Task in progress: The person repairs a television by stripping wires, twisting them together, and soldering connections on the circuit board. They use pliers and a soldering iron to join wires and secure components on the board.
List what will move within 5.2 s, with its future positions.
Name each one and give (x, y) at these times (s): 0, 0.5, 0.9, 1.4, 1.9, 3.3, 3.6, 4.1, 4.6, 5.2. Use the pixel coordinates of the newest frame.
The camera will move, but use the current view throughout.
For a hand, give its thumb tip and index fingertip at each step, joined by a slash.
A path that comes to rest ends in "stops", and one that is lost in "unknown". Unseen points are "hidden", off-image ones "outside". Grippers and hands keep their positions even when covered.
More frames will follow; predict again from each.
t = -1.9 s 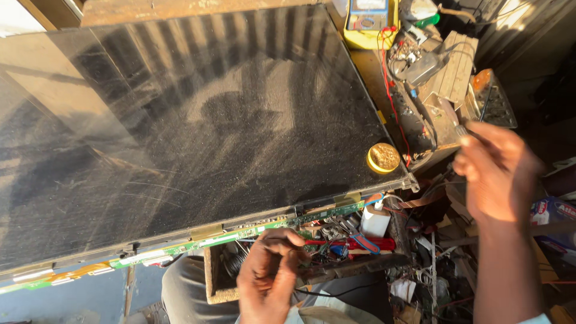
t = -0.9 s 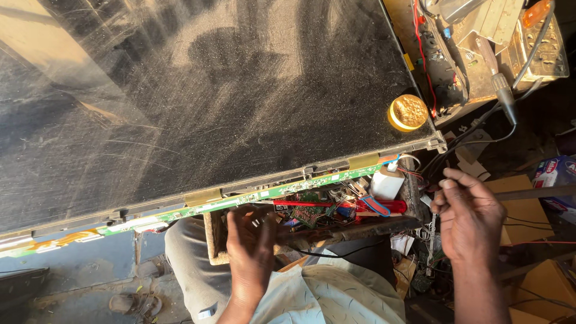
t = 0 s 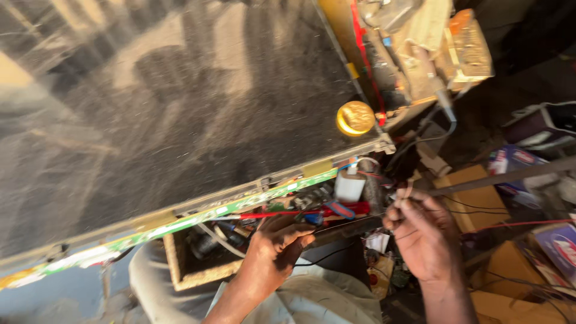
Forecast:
thin wire piece: (356, 222) (345, 221) (355, 218) (336, 219) (315, 220) (360, 169) (360, 163) (359, 159) (347, 158) (335, 162)
left hand: (311, 241)/(311, 230) (292, 242)/(296, 230) (292, 239)/(294, 226) (296, 237)/(296, 219) (303, 233)/(301, 217) (294, 209)/(287, 203) (293, 209)/(286, 201) (290, 208)/(283, 204) (285, 207)/(277, 205) (286, 208)/(278, 205)
right hand: (407, 205)/(404, 195) (415, 198)/(414, 189) (418, 191)/(418, 184) (429, 185)/(441, 172) (328, 216)/(326, 209) (409, 151)/(410, 138) (413, 140)/(414, 129) (409, 137)/(409, 127) (396, 120)/(384, 112) (382, 122)/(379, 106)

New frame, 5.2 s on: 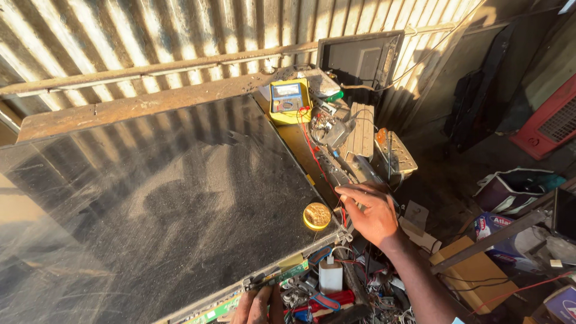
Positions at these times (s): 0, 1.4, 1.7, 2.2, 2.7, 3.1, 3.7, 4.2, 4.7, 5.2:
thin wire piece: (315, 236) (317, 228) (317, 228) (321, 231) (320, 231) (335, 229) (340, 235) (341, 234) (324, 230) (322, 230)
right hand: (346, 198)/(340, 186) (350, 182)/(350, 175) (350, 181)/(350, 175) (343, 183)/(345, 172) (338, 180)/(337, 173) (365, 190)/(365, 182) (377, 201)/(376, 191) (379, 207)/(380, 197) (355, 197)/(354, 190) (340, 192)/(337, 187)

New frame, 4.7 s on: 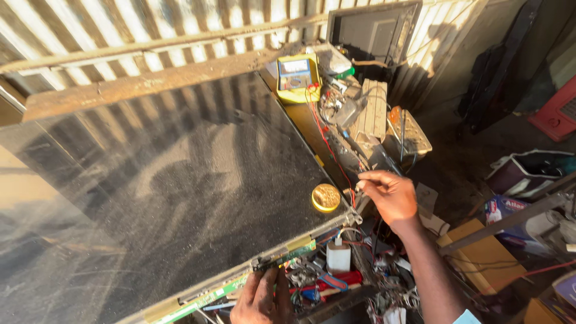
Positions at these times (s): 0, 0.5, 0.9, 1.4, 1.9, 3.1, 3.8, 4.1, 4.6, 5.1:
left hand: (280, 275)/(273, 270) (286, 275)/(277, 271) (287, 277)/(281, 268) (287, 277)/(280, 267) (285, 276)/(278, 272) (286, 277)/(277, 273) (287, 278)/(279, 273) (288, 278)/(283, 269) (291, 280)/(286, 270) (294, 282)/(288, 269)
right hand: (362, 185)/(361, 178) (346, 180)/(343, 175) (348, 173)/(345, 168) (346, 169)/(345, 166) (340, 170)/(339, 167) (334, 175)/(333, 172) (336, 170)/(334, 166) (339, 167)/(338, 162) stops

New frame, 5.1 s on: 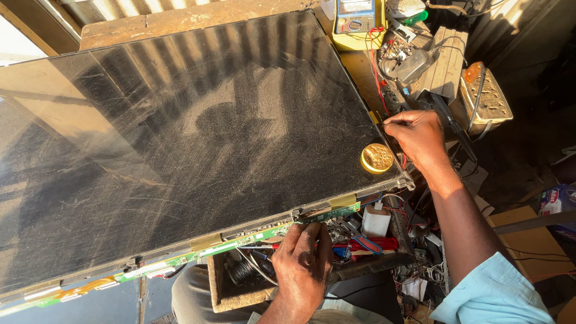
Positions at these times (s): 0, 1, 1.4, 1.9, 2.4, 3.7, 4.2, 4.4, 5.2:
red and blue handled pliers: (360, 238) (360, 238) (358, 236) (355, 234) (353, 233) outside (359, 289) (357, 287) (356, 284)
thin wire piece: (361, 179) (332, 243) (341, 253) (342, 253) (317, 243) (331, 246) (338, 256) stops
left hand: (325, 238)/(320, 224) (332, 252)/(329, 255) (336, 262)/(335, 260) (336, 259)/(336, 257) (312, 248)/(317, 247) (323, 249)/(329, 246) (331, 257)/(334, 255) stops
right hand: (388, 128)/(386, 123) (419, 224)/(425, 206) (345, 256)/(344, 246) (345, 254)/(346, 244) (364, 244)/(361, 226) outside/(329, 306) (354, 294)/(351, 274) (352, 290)/(347, 276) (351, 288)/(344, 279)

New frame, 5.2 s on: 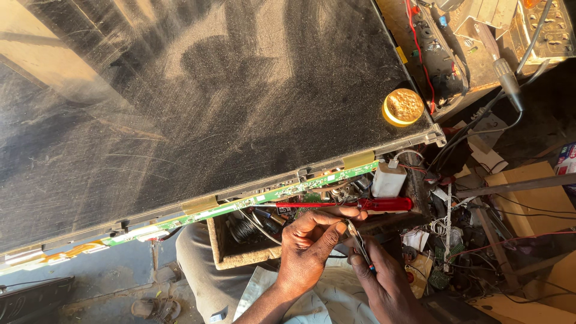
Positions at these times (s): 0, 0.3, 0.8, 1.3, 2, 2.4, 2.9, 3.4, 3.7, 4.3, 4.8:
round yellow flux tin: (402, 107) (402, 107) (402, 107) (402, 107) (402, 107) (402, 107) (402, 107) (402, 107) (402, 107) (424, 123) (362, 219)
red and blue handled pliers: (362, 248) (362, 247) (358, 250) (409, 246) (424, 222) (506, 243) (406, 240) (376, 186) (364, 207) stops
thin wire piece: (347, 224) (347, 224) (343, 222) (349, 219) (365, 215) (414, 224) (373, 233) (329, 220) (332, 224) (341, 222) (354, 222)
left hand: (342, 228)/(345, 224) (341, 228)/(344, 225) (335, 224)/(338, 224) (333, 223)/(336, 221) (332, 223)/(336, 221) (332, 222)/(333, 208) (358, 236)/(364, 226) (322, 229)/(323, 224) (322, 230)/(323, 228) (334, 227)/(335, 231) (348, 229)/(352, 230)
right hand: (357, 253)/(349, 243) (357, 251)/(348, 248) (355, 257)/(345, 245) (377, 230)/(386, 223) (390, 211)/(396, 207) (455, 223)/(465, 225) (367, 241)/(378, 230) (359, 204)/(370, 177) (404, 157)/(438, 144) (401, 143)/(435, 109) (360, 229)/(372, 201)

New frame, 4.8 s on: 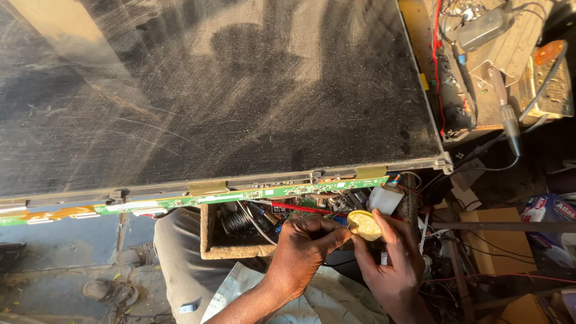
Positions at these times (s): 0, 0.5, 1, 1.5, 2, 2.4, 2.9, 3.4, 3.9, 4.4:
soldering iron: (508, 113) (508, 113) (508, 113) (508, 113) (521, 119) (536, 235) (438, 252) (434, 251) stops
round yellow flux tin: (364, 225) (356, 226) (409, 201) (417, 133) stops
thin wire piece: (352, 229) (348, 229) (342, 230) (329, 228) (342, 226) (353, 229) (366, 238) stops
left hand: (345, 234)/(348, 236) (344, 233)/(347, 234) (335, 233)/(337, 235) (323, 231)/(324, 228) (336, 230)/(337, 232) (345, 235)/(348, 233) (356, 244)/(357, 244) stops
right hand: (357, 236)/(376, 210) (352, 239)/(367, 214) (389, 211)/(426, 187) (490, 135)/(519, 126) (517, 136)/(531, 131) (559, 252)/(546, 255) (470, 256)/(456, 247) (463, 255)/(449, 247) stops

